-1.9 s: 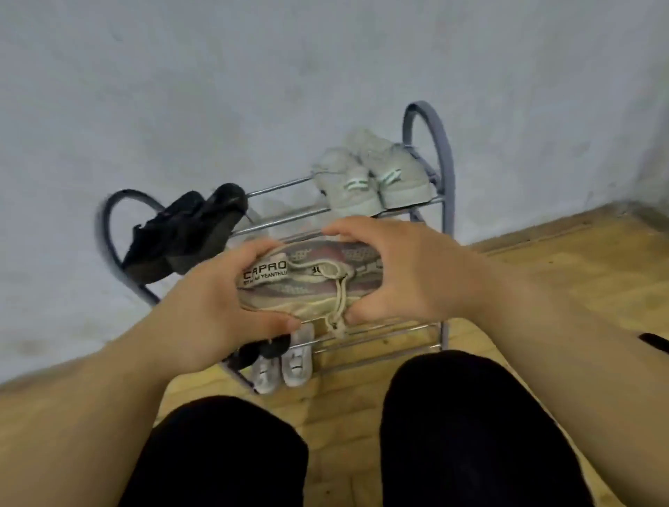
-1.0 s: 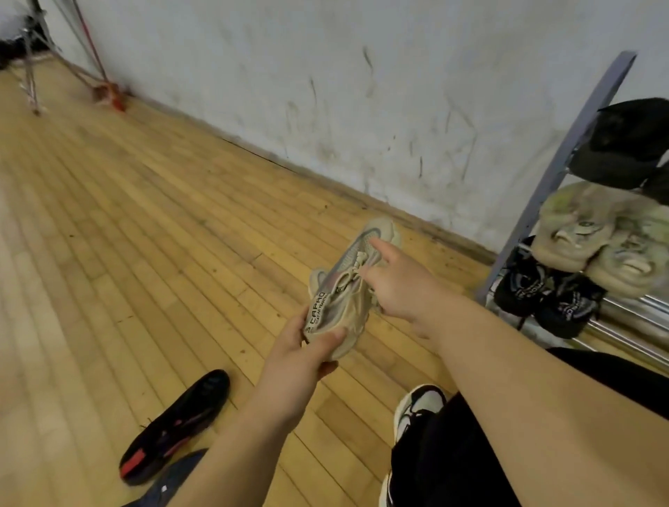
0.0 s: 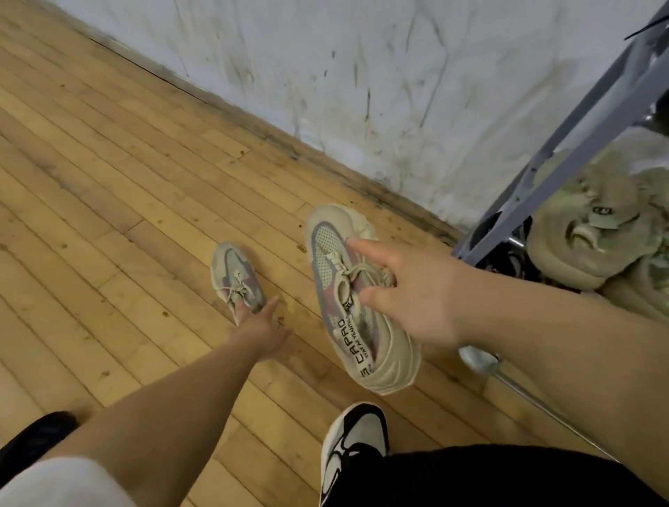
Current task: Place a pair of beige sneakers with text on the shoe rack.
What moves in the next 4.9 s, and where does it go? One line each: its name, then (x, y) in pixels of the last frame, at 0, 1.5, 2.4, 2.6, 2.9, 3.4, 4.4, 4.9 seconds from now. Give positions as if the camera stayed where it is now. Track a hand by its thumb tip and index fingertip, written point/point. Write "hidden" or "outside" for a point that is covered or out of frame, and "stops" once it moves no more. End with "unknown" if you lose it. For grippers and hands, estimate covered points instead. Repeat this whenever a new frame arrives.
beige sneaker with text: (355, 298) hidden hidden hidden hidden hidden outside outside
beige sneaker with text: (238, 284) hidden hidden hidden hidden hidden outside outside

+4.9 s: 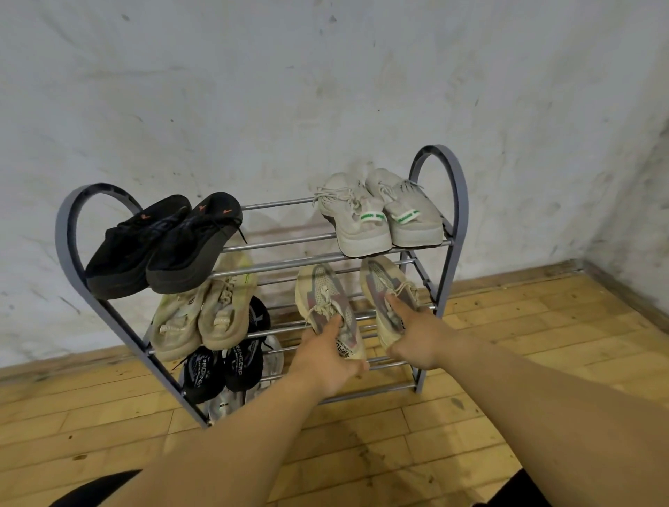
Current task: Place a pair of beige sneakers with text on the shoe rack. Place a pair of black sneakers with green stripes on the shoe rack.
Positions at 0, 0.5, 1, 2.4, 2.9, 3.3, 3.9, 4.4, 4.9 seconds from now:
beige sneaker with text: (389, 298) (391, 295) (390, 294) (400, 279) (400, 277) (399, 277) (406, 286) stops
beige sneaker with text: (327, 309) (336, 302) (335, 295) (348, 281) (357, 282) (357, 284) (338, 305) hidden hidden
left hand: (369, 367)/(336, 313) (364, 343)/(358, 306) (364, 340)/(354, 302) (359, 321)/(360, 275) (365, 318)/(365, 282) (365, 322)/(362, 275) (112, 425)/(112, 346) outside outside
right hand: (389, 350)/(386, 291) (396, 342)/(387, 288) (382, 344)/(386, 289) (400, 320)/(400, 270) (411, 311)/(401, 267) (407, 317)/(398, 268) (200, 385)/(205, 336) outside outside

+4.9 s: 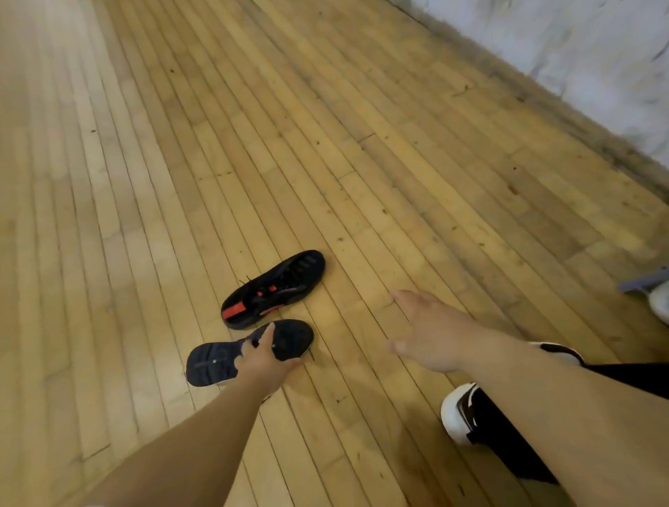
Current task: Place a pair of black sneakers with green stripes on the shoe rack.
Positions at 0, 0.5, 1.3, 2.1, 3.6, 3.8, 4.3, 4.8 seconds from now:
black sneaker with green stripes: (249, 352) (270, 349) (405, 339) hidden hidden hidden hidden hidden
left hand: (299, 355)/(270, 320) (312, 357)/(294, 313) (380, 272)/(370, 236) unknown
right hand: (385, 339)/(393, 287) (398, 330)/(409, 282) (438, 253)/(447, 208) unknown

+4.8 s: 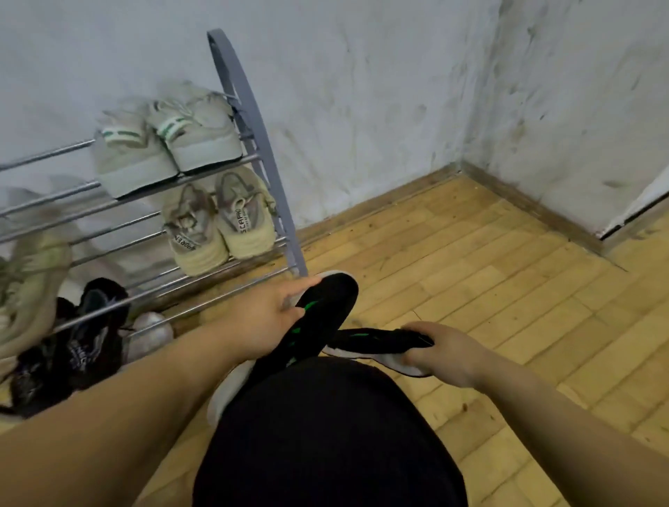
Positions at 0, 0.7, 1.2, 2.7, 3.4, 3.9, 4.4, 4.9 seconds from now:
black sneaker with green stripes: (298, 337) (244, 415) (239, 400) (247, 328) (245, 307) (252, 304) (259, 318) (259, 318)
black sneaker with green stripes: (378, 347) (308, 354) (298, 363) (280, 304) (279, 286) (284, 289) (293, 305) (293, 305)
left hand: (301, 302)/(324, 268) (235, 373)/(242, 345) (255, 443)/(231, 393) (274, 374)/(241, 331) (267, 329)/(238, 313) (272, 337)/(247, 309) (280, 340)/(252, 309) (384, 298)/(388, 250)
right hand: (405, 357)/(399, 346) (327, 384)/(327, 343) (318, 389)/(315, 344) (291, 337)/(292, 306) (284, 316)/(291, 288) (302, 327)/(294, 302) (301, 336)/(297, 305) (419, 333)/(436, 299)

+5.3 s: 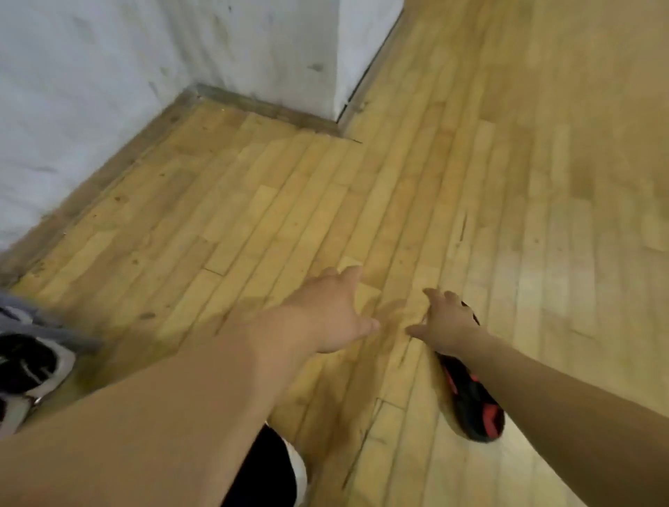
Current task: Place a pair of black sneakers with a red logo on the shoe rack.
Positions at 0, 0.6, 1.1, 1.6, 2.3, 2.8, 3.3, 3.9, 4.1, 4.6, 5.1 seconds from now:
black sneaker with red logo: (467, 382) (391, 319) outside hidden hidden hidden hidden hidden hidden outside outside
left hand: (382, 320)/(361, 265) (341, 304)/(323, 245) outside unknown
right hand: (403, 327)/(428, 288) (375, 341)/(406, 278) outside unknown

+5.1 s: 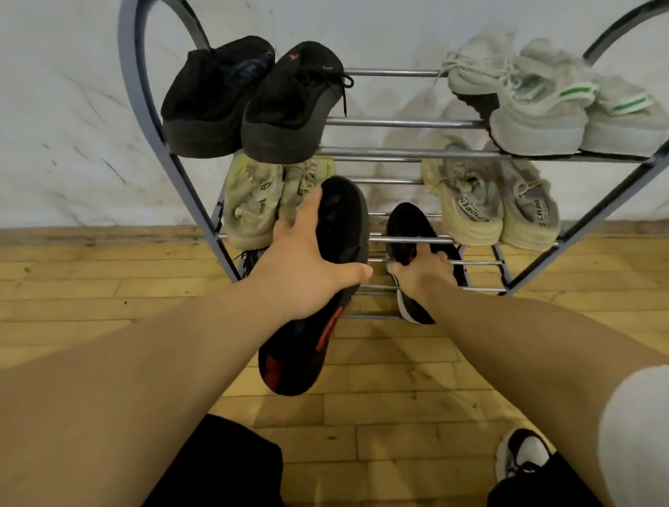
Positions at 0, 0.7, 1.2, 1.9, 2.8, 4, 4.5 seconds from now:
black sneaker with red logo: (319, 284) (365, 290) (471, 304) (521, 293) (513, 304) (476, 274) (482, 268)
black sneaker with red logo: (420, 251) (446, 271) hidden hidden (431, 267) (426, 258) (435, 255)
left hand: (370, 269)/(316, 180) (419, 246)/(339, 167) (486, 222)/(361, 151) (439, 278)/(379, 171) (436, 334)/(442, 275) (428, 295)/(418, 260) (439, 285)/(429, 251)
right hand: (393, 262)/(419, 247) (422, 354)/(423, 253) (477, 320)/(512, 195) (543, 359)/(525, 214) (511, 331)/(512, 277) (467, 300)/(479, 260) (469, 282)/(486, 246)

